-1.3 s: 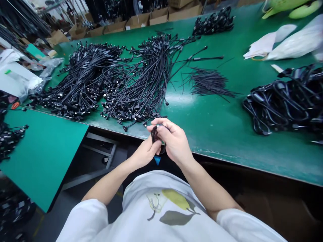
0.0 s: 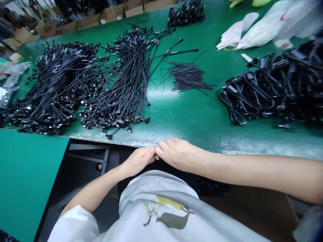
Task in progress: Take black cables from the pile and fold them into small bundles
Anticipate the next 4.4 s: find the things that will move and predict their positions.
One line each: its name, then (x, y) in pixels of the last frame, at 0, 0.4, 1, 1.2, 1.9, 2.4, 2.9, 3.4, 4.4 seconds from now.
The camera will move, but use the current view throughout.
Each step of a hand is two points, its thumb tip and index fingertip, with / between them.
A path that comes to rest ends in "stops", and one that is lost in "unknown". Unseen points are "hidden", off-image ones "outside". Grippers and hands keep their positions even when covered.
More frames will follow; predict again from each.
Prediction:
black cable: (155, 154) (160, 152) (142, 118) (136, 119) (149, 131) (145, 140) (152, 136) (152, 142) (148, 130)
black twist tie: hidden hidden hidden (160, 83) (145, 136) hidden hidden hidden (146, 135)
left hand: (156, 148)/(155, 161) (161, 152)/(158, 160) (141, 118)/(144, 126) (137, 120)/(141, 126) (144, 137)/(150, 125) (148, 144)/(150, 128) (152, 142)/(154, 142) (144, 135)/(154, 140) (149, 139)/(146, 122)
right hand: (162, 151)/(164, 154) (167, 150)/(170, 153) (155, 85)/(157, 85) (161, 90)/(163, 91) (148, 142)/(148, 142) (147, 145)/(147, 143) (151, 138)/(156, 141) (147, 123)/(150, 130) (148, 137)/(156, 141)

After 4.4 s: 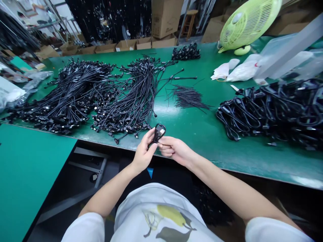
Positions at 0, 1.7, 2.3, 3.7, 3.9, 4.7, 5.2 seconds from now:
black cable: hidden hidden hidden (156, 102) (163, 149) (142, 150) (149, 135)
left hand: (158, 143)/(155, 128) (166, 145)/(171, 145) (116, 99)/(116, 102) (85, 117)/(87, 124) (117, 129)/(119, 134) (125, 129)/(132, 129) (143, 135)/(148, 145)

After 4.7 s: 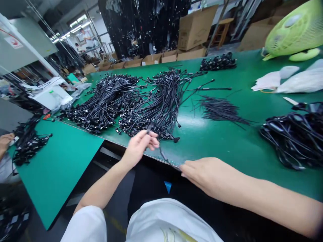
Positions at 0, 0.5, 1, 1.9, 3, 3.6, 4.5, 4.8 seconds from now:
black cable: (165, 158) (173, 145) (181, 165) (185, 168) (176, 152) (185, 153) (167, 183) (176, 159)
left hand: (150, 135)/(156, 136) (167, 144)/(171, 155) (183, 172)/(177, 181) (183, 164)/(178, 175) (176, 149)/(177, 161) (184, 154)/(186, 153) (182, 178)/(177, 178) (178, 160)/(181, 164)
right hand: (187, 170)/(190, 176) (175, 138)/(175, 147) (179, 142)/(177, 145) (186, 167)/(186, 163) (240, 114)/(241, 116) (198, 150)/(198, 153) (184, 182)/(184, 178) (180, 161)/(184, 166)

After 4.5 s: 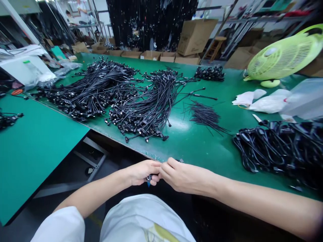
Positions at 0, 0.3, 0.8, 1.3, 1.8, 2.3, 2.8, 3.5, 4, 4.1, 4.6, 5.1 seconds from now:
black cable: (153, 177) (165, 154) (176, 148) (163, 156) (162, 161) (163, 146) (180, 148) (182, 141) (182, 145) (181, 145) (181, 143) (184, 147)
black twist tie: hidden hidden (176, 149) (164, 157) (163, 161) (171, 154) (179, 148) hidden hidden hidden hidden hidden
left hand: (168, 173)/(163, 172) (166, 156)/(168, 159) (168, 160)/(176, 165) (157, 130)/(175, 149) (164, 149)/(173, 163) (168, 144)/(166, 153) (174, 145)/(174, 132) (182, 142)/(183, 137) (184, 149)/(183, 140) (180, 142)/(182, 139) (178, 146)/(176, 142) (179, 150)/(183, 141)
right hand: (168, 176)/(169, 172) (167, 157)/(170, 161) (178, 147)/(179, 153) (169, 157)/(170, 163) (171, 160)/(171, 168) (182, 158)/(180, 160) (190, 155)/(187, 145) (184, 146)/(183, 138) (192, 147)/(185, 141) (182, 153)/(181, 143) (184, 149)/(187, 147) (180, 151)/(182, 153)

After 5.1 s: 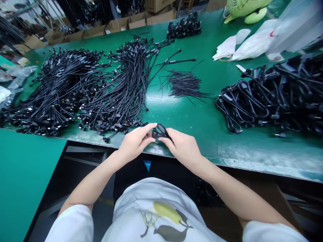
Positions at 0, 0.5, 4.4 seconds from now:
left hand: (154, 139)/(156, 128) (152, 141)/(157, 133) (91, 143)/(102, 144)
right hand: (158, 137)/(163, 138) (154, 140)/(161, 139) (158, 159)/(161, 165)

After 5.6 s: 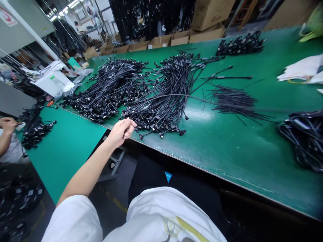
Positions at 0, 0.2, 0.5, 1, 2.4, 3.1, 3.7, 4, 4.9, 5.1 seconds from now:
black cable: (198, 99) (187, 154) (195, 144) (188, 149) (195, 169) (190, 150) (194, 160) (188, 139) (195, 147) (199, 150)
left hand: (133, 118)/(137, 126) (161, 133)/(167, 133) (180, 155)/(186, 159) (164, 134)/(172, 136) (193, 168)/(197, 182) (190, 154)/(184, 162) (199, 156)/(190, 164) (189, 140)/(187, 150) (190, 150)/(195, 148) (190, 156)/(188, 161)

